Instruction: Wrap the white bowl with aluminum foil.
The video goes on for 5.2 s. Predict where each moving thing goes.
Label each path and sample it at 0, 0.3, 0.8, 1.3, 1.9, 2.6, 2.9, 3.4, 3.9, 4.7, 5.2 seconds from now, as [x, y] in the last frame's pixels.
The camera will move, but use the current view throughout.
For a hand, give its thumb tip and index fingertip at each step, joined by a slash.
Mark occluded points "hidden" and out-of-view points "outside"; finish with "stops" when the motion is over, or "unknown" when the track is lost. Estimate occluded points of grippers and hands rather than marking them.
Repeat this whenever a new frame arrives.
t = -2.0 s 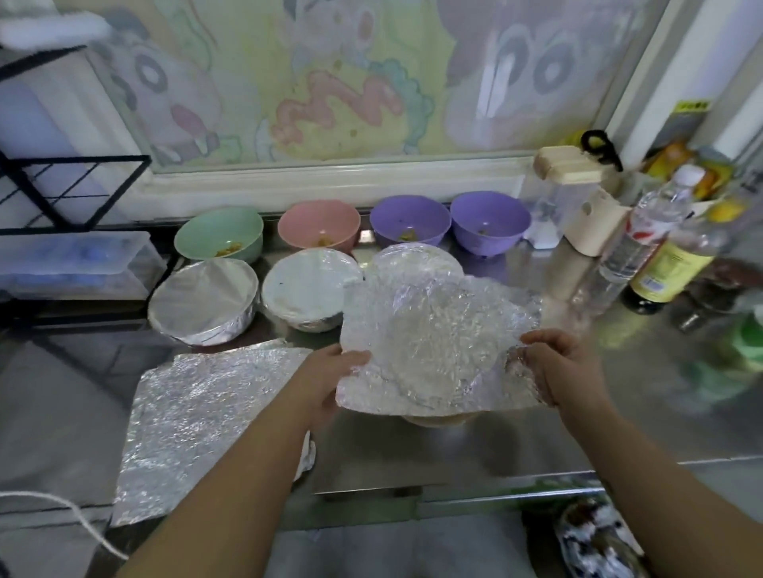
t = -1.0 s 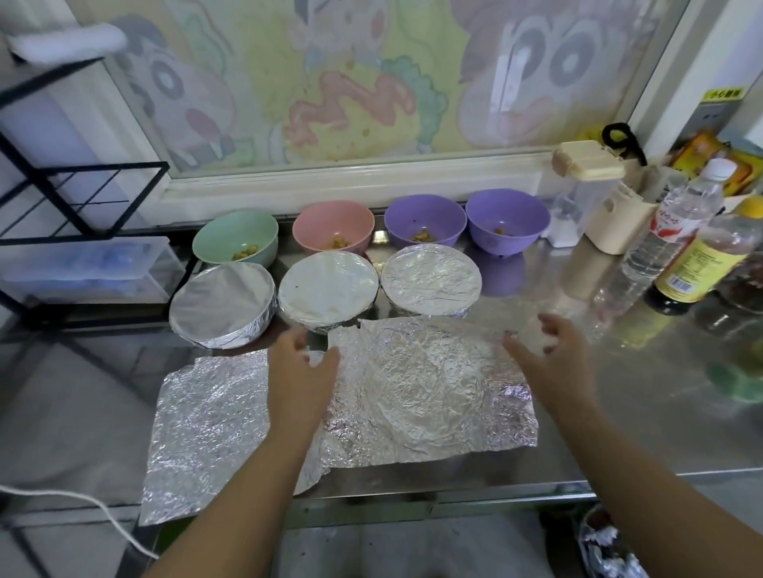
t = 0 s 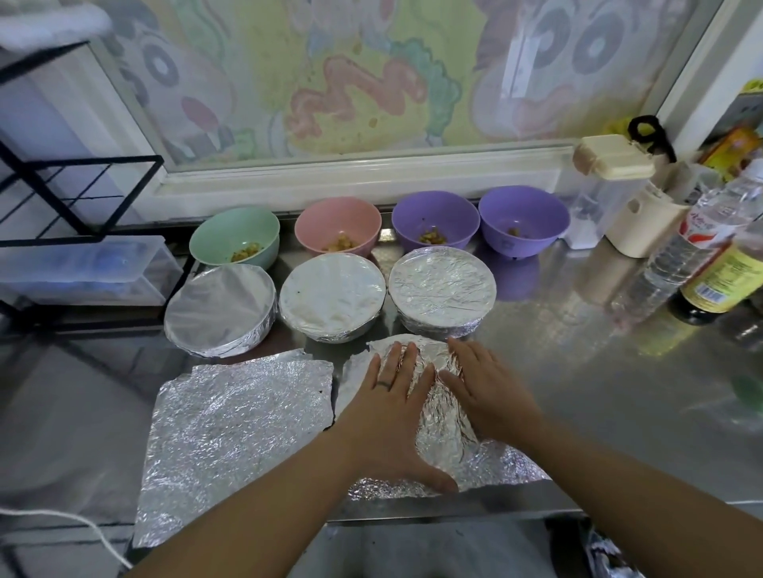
aluminum foil sheet: [439, 415] [441, 415] [441, 417] [443, 423] [441, 416] [432, 416] [430, 420] [425, 424] [424, 417] [439, 417] [437, 416]
left hand: [454, 488]/[430, 363] [456, 490]/[433, 364] [457, 489]/[435, 358] [458, 490]/[435, 356] [457, 486]/[431, 365] [457, 486]/[435, 362] [444, 485]/[426, 353] [417, 368]/[398, 340] [392, 355]/[404, 363] [383, 379]/[384, 351] [378, 377]/[388, 362]
right hand: [437, 370]/[451, 341] [461, 352]/[471, 377] [421, 348]/[409, 345] [412, 337]/[418, 361] [497, 387]/[494, 364] [416, 428]/[427, 334] [430, 479]/[419, 343] [443, 503]/[414, 356] [432, 498]/[417, 354] [442, 362]/[439, 345] [438, 364]/[439, 344]

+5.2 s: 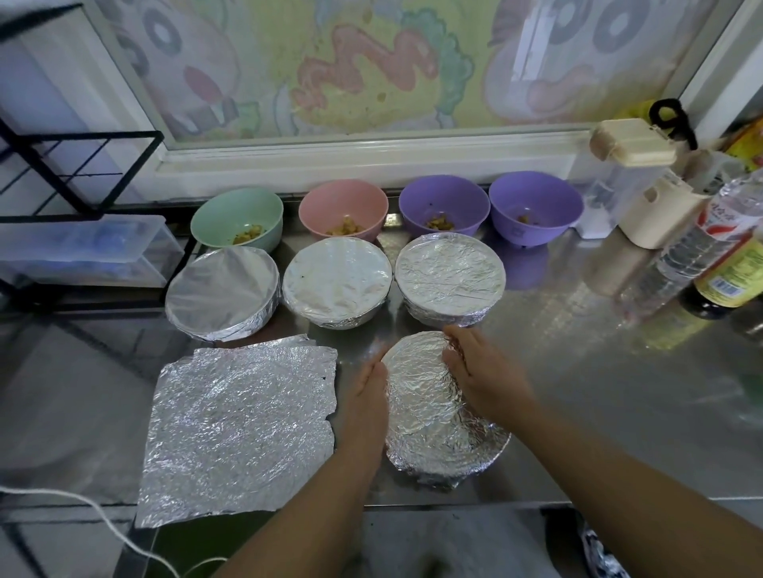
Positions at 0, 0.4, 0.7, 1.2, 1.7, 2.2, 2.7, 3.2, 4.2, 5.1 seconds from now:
left hand: [383, 364]/[393, 350] [384, 346]/[390, 335] [391, 352]/[408, 351] [397, 354]/[411, 352] [394, 355]/[409, 350] [378, 345]/[384, 333] [385, 354]/[395, 363] [376, 348]/[397, 362] [381, 454]/[381, 435] [392, 422]/[397, 419]
right hand: [444, 353]/[445, 333] [438, 336]/[432, 323] [415, 341]/[416, 349] [414, 345]/[415, 352] [414, 346]/[429, 364] [455, 335]/[459, 347] [402, 440]/[418, 327] [395, 433]/[429, 326] [407, 470]/[401, 348] [407, 471]/[401, 348]

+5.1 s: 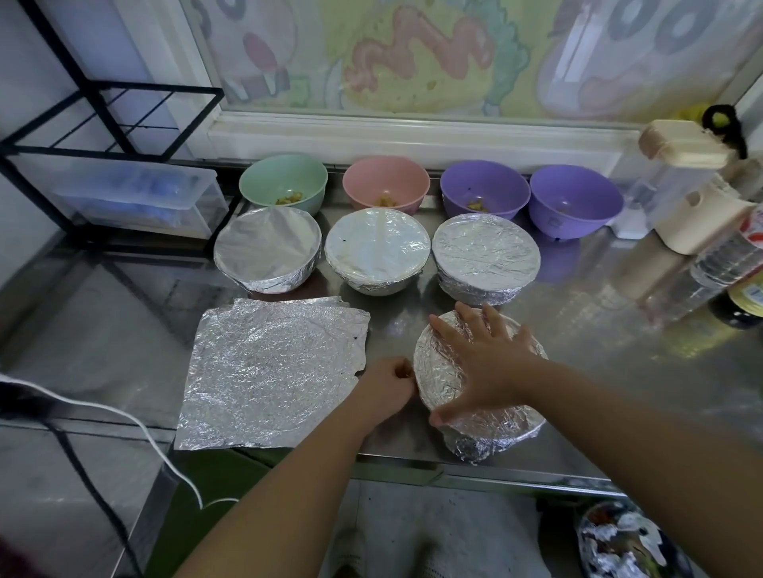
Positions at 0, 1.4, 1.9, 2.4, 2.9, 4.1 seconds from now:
right hand: [432, 427]/[434, 317] [428, 426]/[431, 317] [426, 424]/[432, 316] [423, 412]/[433, 305] [423, 418]/[425, 316] [419, 418]/[426, 316]

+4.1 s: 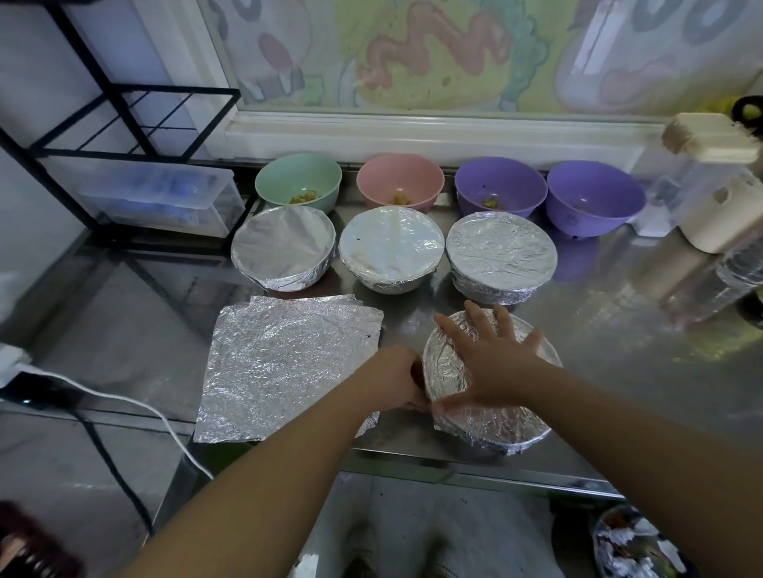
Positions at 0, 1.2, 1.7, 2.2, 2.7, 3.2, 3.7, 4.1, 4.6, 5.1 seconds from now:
left hand: [426, 410]/[429, 397] [455, 327]/[477, 358] [452, 316]/[483, 353] [454, 301]/[466, 330] [409, 351]/[417, 338] [406, 369]/[411, 359] [419, 403]/[433, 382] [415, 390]/[416, 389] [418, 401]/[429, 399] [408, 388]/[421, 394]
right hand: [432, 417]/[439, 315] [430, 418]/[437, 311] [429, 417]/[441, 310] [413, 396]/[448, 307] [433, 368]/[478, 288] [438, 420]/[440, 313] stops

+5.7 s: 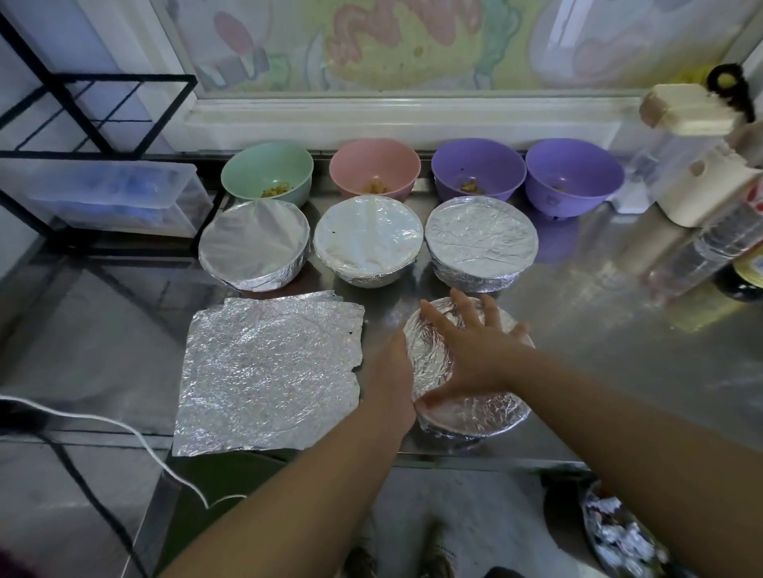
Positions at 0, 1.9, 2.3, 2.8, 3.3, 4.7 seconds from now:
aluminum foil sheet: [469, 367] [469, 359] [468, 364] [467, 364] [456, 359] [454, 361]
white bowl: [469, 371] [469, 363] [468, 368] [467, 368] [456, 362] [455, 364]
left hand: [411, 330]/[430, 334] [406, 332]/[425, 327] [402, 318]/[416, 321] [378, 329]/[417, 319] [386, 332]/[395, 326] [399, 397]/[402, 388]
right hand: [418, 413]/[424, 303] [408, 397]/[436, 293] [417, 409]/[418, 297] [417, 414]/[426, 299] [398, 394]/[430, 287] [403, 410]/[423, 299]

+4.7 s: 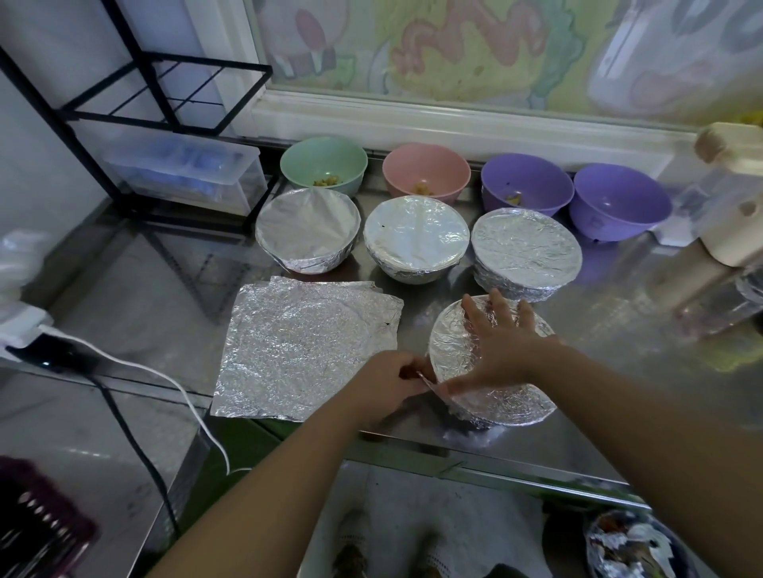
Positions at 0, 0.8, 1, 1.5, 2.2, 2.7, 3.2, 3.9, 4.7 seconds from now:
left hand: [432, 390]/[436, 382] [431, 379]/[446, 359] [434, 350]/[442, 353] [451, 331]/[467, 354] [454, 304]/[458, 314] [446, 359]/[469, 353] [446, 298]/[479, 329] [435, 383]/[446, 373] [451, 416]/[440, 392]
right hand: [441, 399]/[463, 300] [436, 397]/[465, 301] [438, 396]/[465, 300] [433, 397]/[465, 301] [423, 375]/[476, 297] [439, 395]/[453, 294] [436, 394]/[454, 293] [443, 397]/[453, 298] [443, 398]/[454, 298]

